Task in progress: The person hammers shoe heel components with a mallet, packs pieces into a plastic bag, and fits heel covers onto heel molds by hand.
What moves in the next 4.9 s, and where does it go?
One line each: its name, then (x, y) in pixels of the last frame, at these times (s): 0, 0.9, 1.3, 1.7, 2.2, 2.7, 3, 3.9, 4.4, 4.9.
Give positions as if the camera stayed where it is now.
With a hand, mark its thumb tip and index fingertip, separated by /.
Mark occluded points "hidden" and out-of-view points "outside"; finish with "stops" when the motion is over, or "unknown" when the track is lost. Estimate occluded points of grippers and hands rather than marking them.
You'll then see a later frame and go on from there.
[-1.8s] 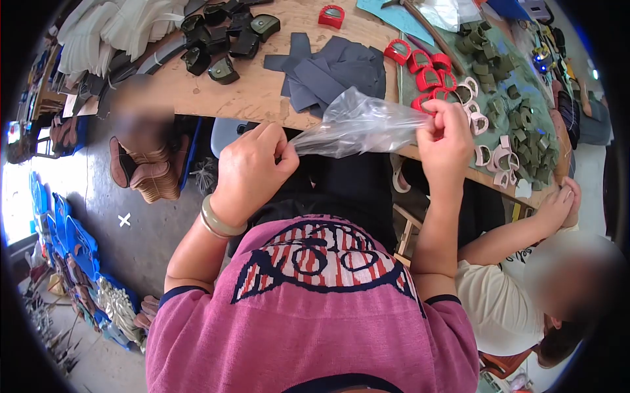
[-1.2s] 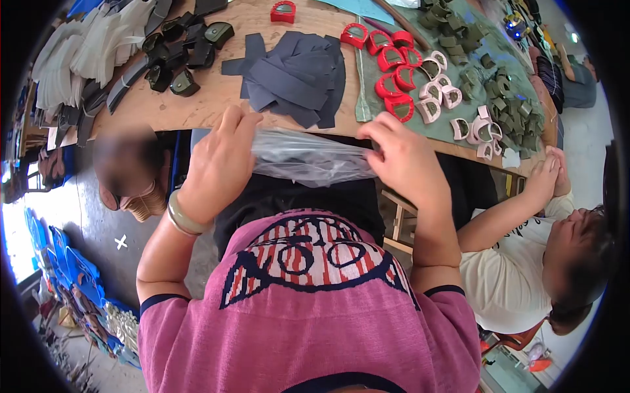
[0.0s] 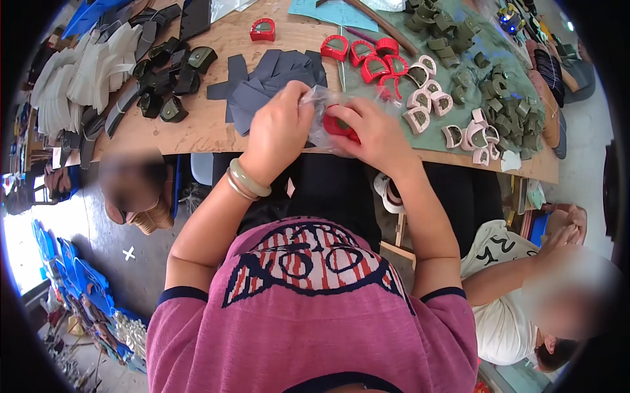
clear plastic bag: (345, 120) (354, 138) (330, 184) (329, 198) (254, 204) (260, 179) (263, 175) (280, 178) (290, 180) (292, 174)
red covered shoe heel: (396, 65) (396, 66) (396, 60) (376, 78) (300, 194) (300, 190) (301, 182) hidden hidden hidden
red covered shoe heel: (390, 86) (390, 86) (390, 86) (390, 86) (390, 86) (390, 86) (390, 86) (330, 170) (273, 166) hidden
red covered shoe heel: (349, 134) (352, 155) hidden hidden hidden hidden hidden hidden hidden hidden
left hand: (313, 102)/(306, 96) (300, 116)/(308, 100) (317, 110)/(340, 87) (304, 187)/(324, 161) (292, 208)/(295, 173) (294, 198)/(297, 177) (293, 193)/(298, 174) (253, 175)/(270, 167) (253, 194)/(273, 181) (276, 205)/(290, 196)
right hand: (334, 142)/(331, 106) (392, 66)/(403, 54) (389, 62)/(401, 51) (382, 82)/(379, 68) (295, 186)/(288, 169) (302, 200)/(297, 170) (309, 191)/(302, 163) (329, 179)/(326, 139) (303, 191)/(299, 158) (368, 70)/(383, 35)

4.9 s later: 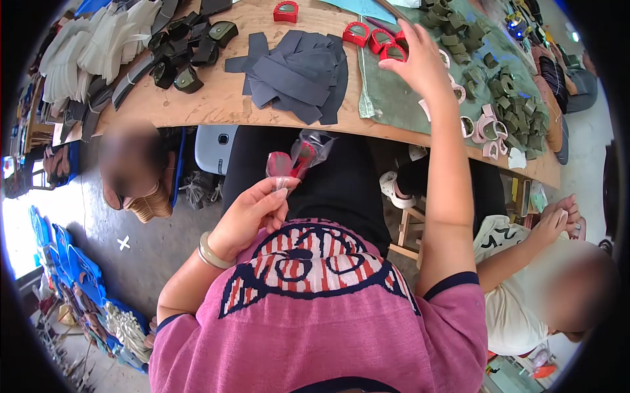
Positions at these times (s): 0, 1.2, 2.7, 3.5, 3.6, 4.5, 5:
clear plastic bag: (300, 157) (304, 149) (321, 179) (309, 167) (306, 168) (294, 167) (292, 162)
red covered shoe heel: (381, 40) (275, 168) hidden hidden hidden hidden hidden
red covered shoe heel: (403, 39) (403, 39) (403, 39) (346, 20) (362, 11) hidden hidden
red covered shoe heel: (394, 54) (279, 167) hidden hidden hidden hidden hidden
left hand: (281, 191)/(296, 182) (252, 183)/(264, 164) (273, 181)/(283, 161) (261, 179)/(270, 156) (256, 174)/(267, 152) (238, 174)/(258, 157) (243, 187)/(258, 175)
right hand: (384, 56)/(400, 23) (270, 179)/(264, 158) (334, 205)/(318, 175) (350, 30)/(350, 5) (348, 34)/(351, 6) (287, 37)/(279, 9) (317, 175)/(315, 160)

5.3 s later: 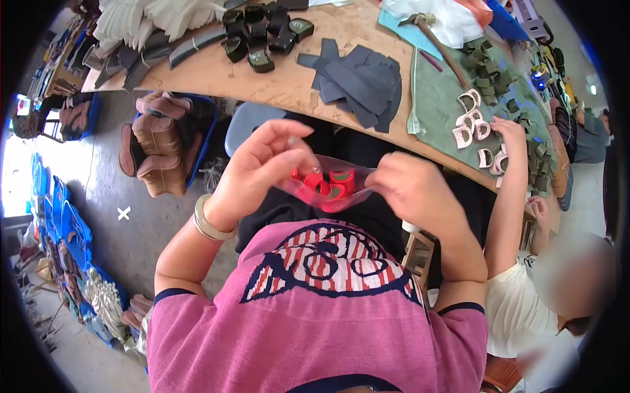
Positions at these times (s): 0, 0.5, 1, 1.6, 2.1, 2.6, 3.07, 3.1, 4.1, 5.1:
clear plastic bag: (328, 184) (368, 50) (338, 18) (342, 26) (332, 29) stops
red covered shoe heel: hidden hidden hidden outside (378, 55) (368, 138) (386, 141) (385, 138) (380, 131) (383, 148)
left hand: (305, 155)/(311, 127) outside outside outside (358, 40)/(359, 45) (349, 98)/(382, 121) (375, 125)/(380, 110) (378, 126)/(377, 110) (357, 109)/(374, 104) (352, 99)/(389, 122)
right hand: (378, 184)/(377, 178) outside outside outside (377, 63)/(378, 18) (365, 147)/(378, 105) (374, 158)/(383, 116) (374, 158)/(382, 116) (364, 134)/(372, 105) (365, 163)/(382, 117)

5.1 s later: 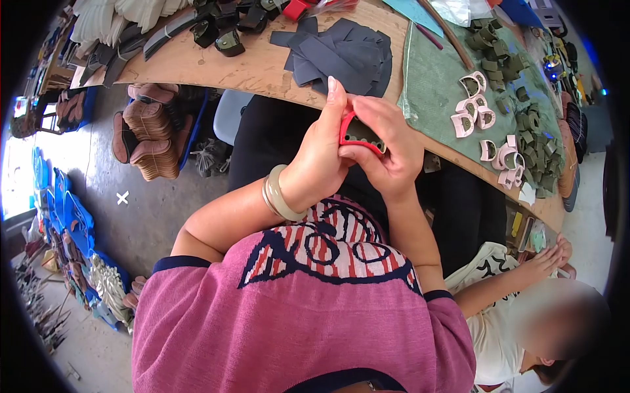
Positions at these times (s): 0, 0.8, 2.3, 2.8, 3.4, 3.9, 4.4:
red covered shoe heel: (361, 134) (374, 140) (369, 129) (364, 139) (365, 164) (372, 143) (370, 158)
left hand: (324, 79)/(372, 104) (374, 113)/(387, 130) (347, 96)/(373, 116) (357, 101)/(382, 130) (372, 125)/(377, 163) (343, 119)/(379, 150) (361, 107)/(376, 155)
right hand: (337, 152)/(358, 99) (363, 168)/(370, 110) (388, 125)/(371, 96) (357, 146)/(374, 103) (364, 168)/(371, 107) (361, 156)/(395, 118) (365, 171)/(395, 111)

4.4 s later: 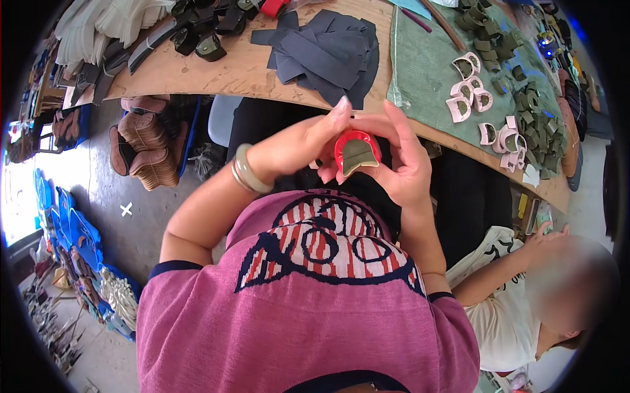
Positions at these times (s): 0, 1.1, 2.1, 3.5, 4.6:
red covered shoe heel: (357, 152) (471, 133) (474, 150) (457, 141) (490, 138)
left hand: (342, 99)/(365, 148) (485, 111)/(476, 146) (494, 132)/(481, 155) (457, 132)/(448, 139) (498, 136)/(484, 145)
right hand: (354, 166)/(380, 100) (471, 146)/(479, 126) (466, 157)/(493, 133) (472, 150)/(463, 127) (494, 144)/(492, 124)

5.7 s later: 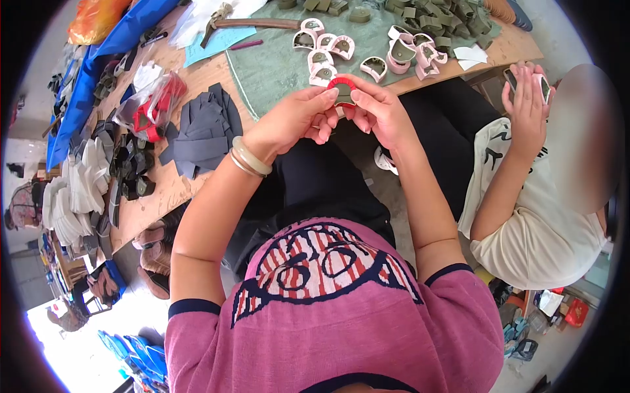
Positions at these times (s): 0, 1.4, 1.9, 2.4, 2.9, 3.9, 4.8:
red covered shoe heel: (343, 91) (337, 107) (323, 97) (341, 107) (364, 77) (356, 90) hidden
left hand: (334, 88)/(344, 107) (338, 122)/(334, 96) (322, 102)/(323, 88) (340, 113)/(333, 84) (346, 64)/(367, 71) (339, 71)/(354, 75) (326, 87)/(337, 86)
right hand: (355, 89)/(337, 76) (345, 107)/(331, 92) (340, 109)/(338, 97) (347, 114)/(341, 82) (389, 74)/(364, 70) (377, 78)/(358, 76) (338, 85)/(333, 84)

